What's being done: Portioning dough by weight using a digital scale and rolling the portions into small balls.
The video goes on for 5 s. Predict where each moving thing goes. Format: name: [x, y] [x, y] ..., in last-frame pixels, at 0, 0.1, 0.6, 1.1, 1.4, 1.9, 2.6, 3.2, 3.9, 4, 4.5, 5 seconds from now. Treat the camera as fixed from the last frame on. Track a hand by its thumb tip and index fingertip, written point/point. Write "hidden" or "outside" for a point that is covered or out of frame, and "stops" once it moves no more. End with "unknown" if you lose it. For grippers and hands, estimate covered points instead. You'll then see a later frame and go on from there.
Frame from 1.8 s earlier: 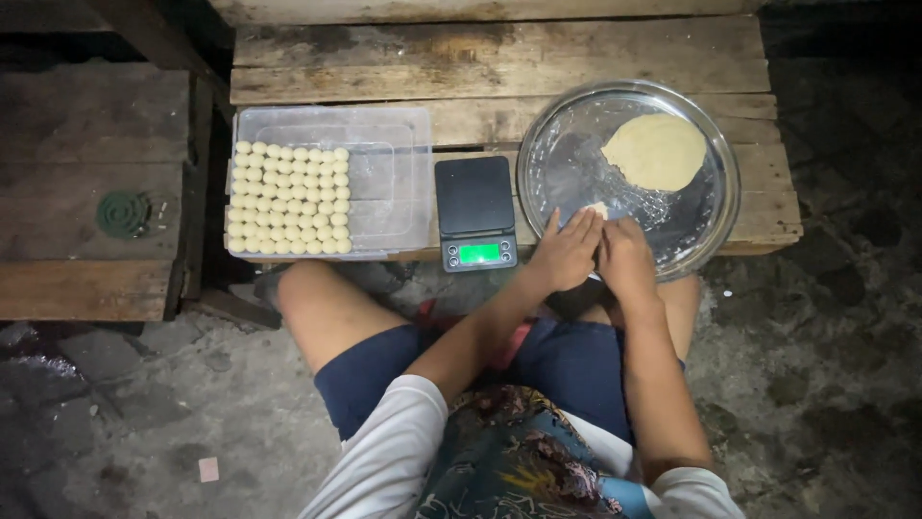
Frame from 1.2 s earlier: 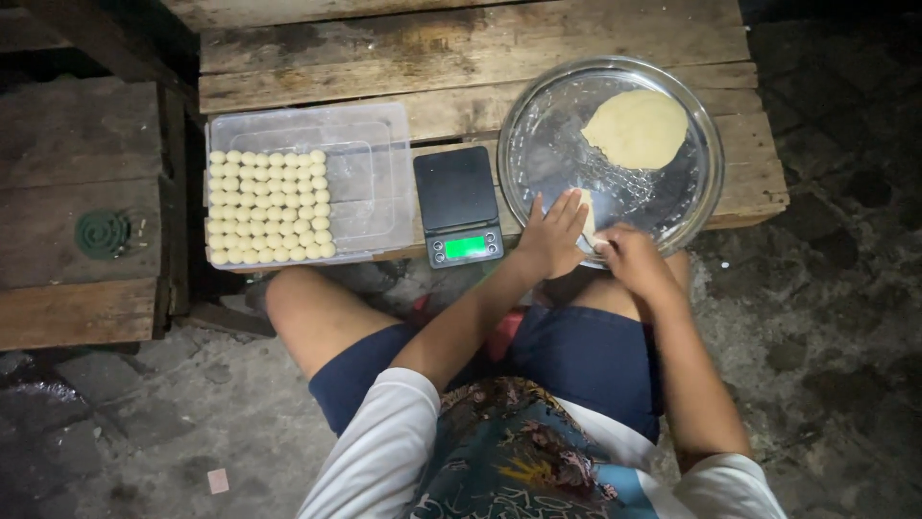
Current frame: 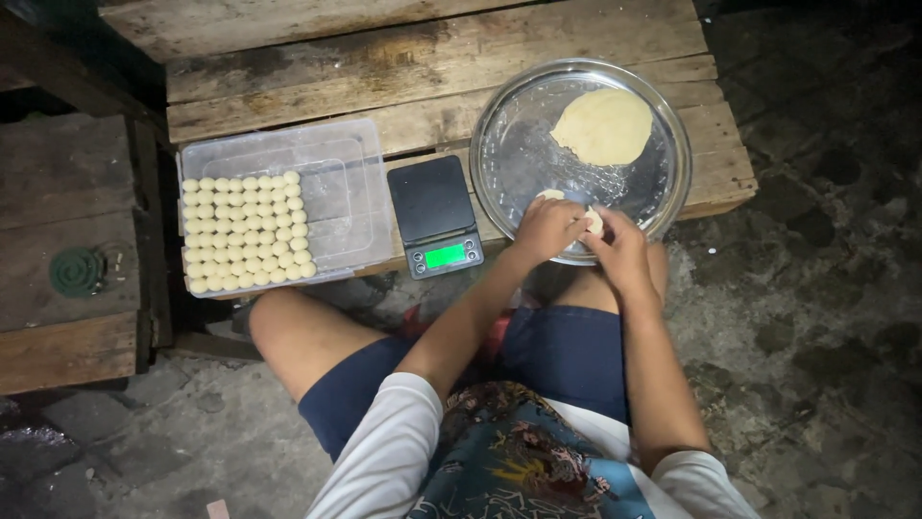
small dough portion: [594, 222] [593, 220] [610, 215] [605, 218] [562, 241] [514, 282] hidden hidden [420, 200] stops
tiny dough bit: hidden hidden hidden hidden hidden hidden hidden hidden hidden hidden [583, 209] [593, 194]
left hand: [588, 222]/[586, 220] [589, 222]/[584, 225] [571, 209]/[575, 189] [591, 213]/[580, 202] [564, 241]/[565, 241] [496, 283]/[518, 277] [478, 290]/[469, 276] [424, 203]/[419, 203] [505, 345]/[502, 342] [508, 344]/[508, 335] [497, 334]/[495, 330] [494, 331]/[497, 326]
right hand: [580, 236]/[592, 212] [585, 223]/[590, 213] [618, 224]/[612, 216] [601, 224]/[607, 216] [561, 255]/[571, 228] [503, 287]/[501, 279] [482, 310]/[480, 282] [517, 274]/[532, 239] [563, 225]/[570, 205] [562, 223]/[568, 212] [587, 212]/[593, 204] [589, 199]/[599, 191]

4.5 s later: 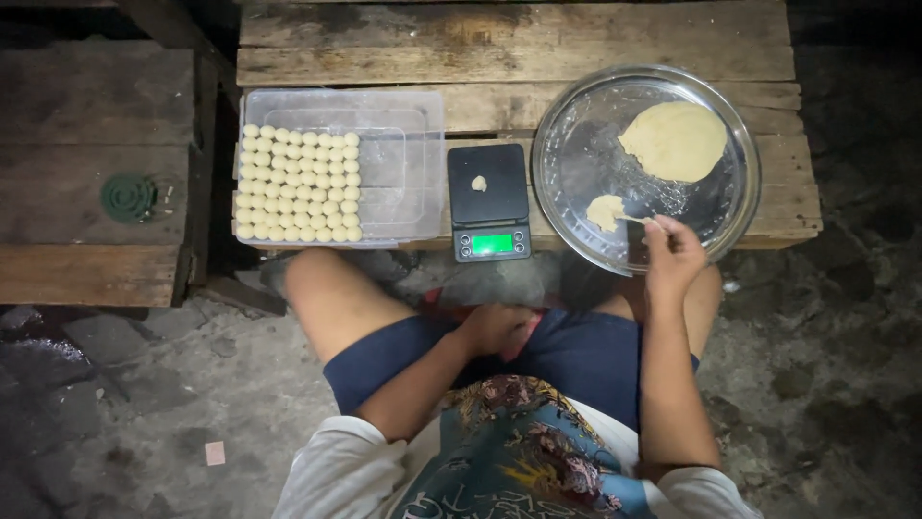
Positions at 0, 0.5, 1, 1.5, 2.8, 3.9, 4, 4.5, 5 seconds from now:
tiny dough bit: [641, 221] [661, 206] [649, 225] [635, 226] [529, 186] [493, 197] stops
red plastic stool: [511, 334] [511, 334] [511, 334] [511, 334] [511, 334] [511, 334] [511, 334] [507, 299] [495, 323]
left hand: [529, 330]/[528, 326] [528, 326]/[530, 322] [632, 235]/[635, 211] [641, 226]/[641, 228] [541, 329]/[543, 325] [514, 333]/[511, 334] [527, 329]/[520, 335] [520, 304]/[502, 306] [518, 307]/[503, 309]
right hand: [648, 223]/[656, 216] [658, 211]/[671, 204] [652, 223]/[655, 225] [646, 230]/[642, 220] [525, 182]/[533, 183] [614, 221]/[627, 215] [623, 213]/[635, 207] [583, 204]/[584, 205] [585, 204]/[575, 212]

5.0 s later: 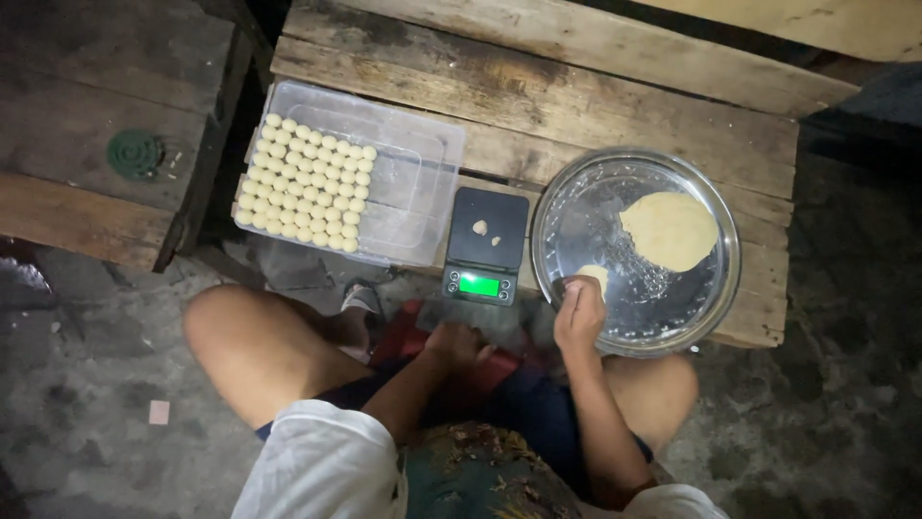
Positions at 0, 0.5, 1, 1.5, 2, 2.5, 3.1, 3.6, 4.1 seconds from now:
tiny dough bit: hidden hidden hidden hidden hidden [594, 253] [489, 236] stops
left hand: [493, 349]/[479, 346] [490, 359]/[463, 360] [480, 364]/[469, 353] [473, 367]/[471, 349] stops
right hand: [578, 281]/[567, 284] [543, 295]/[545, 289] [491, 294]/[494, 282] [548, 256]/[549, 251] [585, 310]/[591, 303] [584, 263]/[589, 263] [491, 246]/[494, 244] [606, 313]/[604, 313] [638, 351]/[631, 351]

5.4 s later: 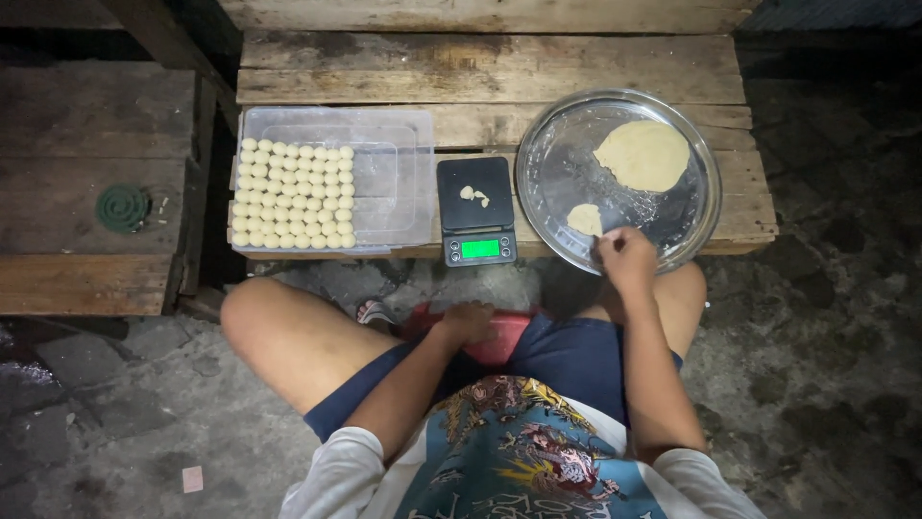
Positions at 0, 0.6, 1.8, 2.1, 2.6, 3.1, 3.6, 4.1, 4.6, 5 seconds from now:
small dough portion: [467, 192] [467, 192] [467, 192] [467, 192] [467, 192] hidden hidden hidden [536, 303] hidden
left hand: [500, 332]/[490, 313] [498, 329]/[494, 310] [495, 329]/[493, 313] [495, 329]/[493, 312] [486, 310]/[490, 312] [500, 184]/[506, 185] [484, 206]/[483, 180] [475, 195]/[471, 197] [543, 297]/[550, 273] [532, 312]/[541, 269]
right hand: [604, 238]/[608, 238] [635, 200]/[647, 200] [485, 177]/[485, 172] [493, 170]/[496, 162] [652, 249]/[662, 247] [635, 247]/[642, 240] [636, 245]/[642, 240] [627, 250]/[631, 244] [520, 333]/[536, 243] [525, 324]/[564, 255]

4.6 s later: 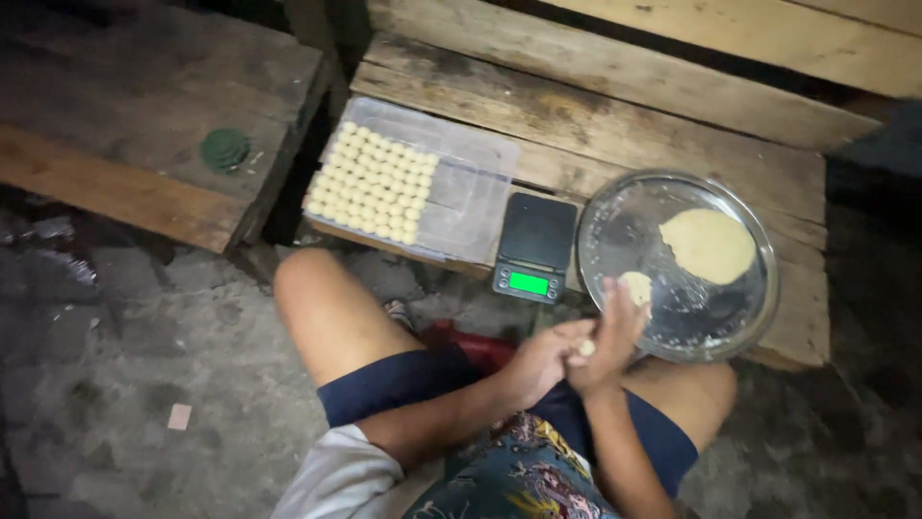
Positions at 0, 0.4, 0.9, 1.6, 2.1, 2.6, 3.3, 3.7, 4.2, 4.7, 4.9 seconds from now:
small dough portion: [585, 347] hidden hidden [463, 329] hidden hidden hidden [470, 326] hidden hidden hidden
left hand: [593, 344]/[604, 323] [578, 355]/[598, 316] [577, 370]/[585, 336] [476, 310]/[481, 289] [557, 330]/[593, 305] [581, 351]/[611, 350] [556, 357]/[561, 339] [480, 328]/[482, 308] [510, 395]/[527, 364] [582, 379]/[608, 345] [600, 394]/[612, 359]
right hand: [573, 370]/[610, 289] [580, 363]/[635, 309] [562, 375]/[607, 322] [514, 305]/[515, 282] [529, 449]/[571, 350] [562, 419]/[621, 352] [579, 344]/[604, 298] [524, 313]/[518, 280] [508, 362]/[540, 310] [569, 451]/[624, 365] [550, 446]/[596, 370]

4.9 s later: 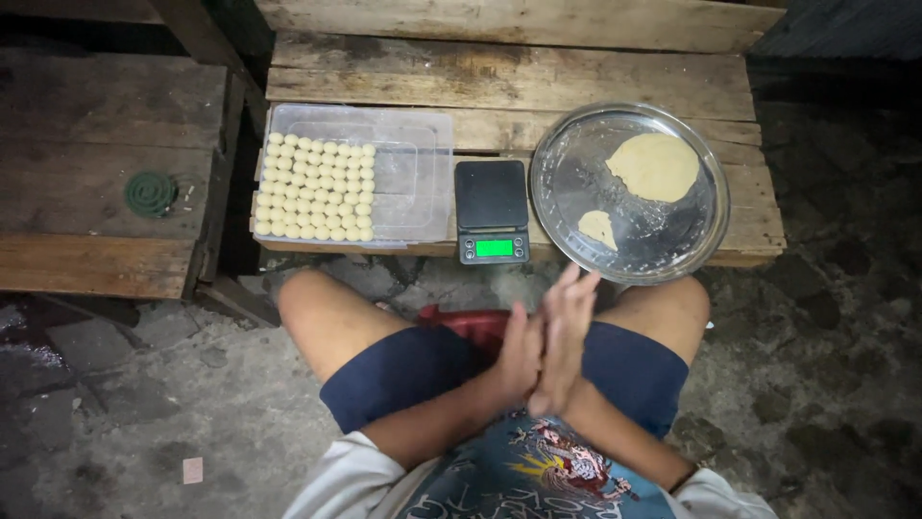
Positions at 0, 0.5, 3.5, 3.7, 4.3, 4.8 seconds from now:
left hand: [576, 340]/[580, 305] [534, 291]/[572, 284] [554, 315]/[566, 296] [504, 373]/[518, 294] [511, 289]/[539, 275] [478, 297]/[474, 284]
right hand: [533, 401]/[558, 319] [533, 423]/[542, 335] [545, 323]/[571, 278] [523, 326]/[533, 270] [506, 340]/[516, 262] [511, 287]/[508, 261]

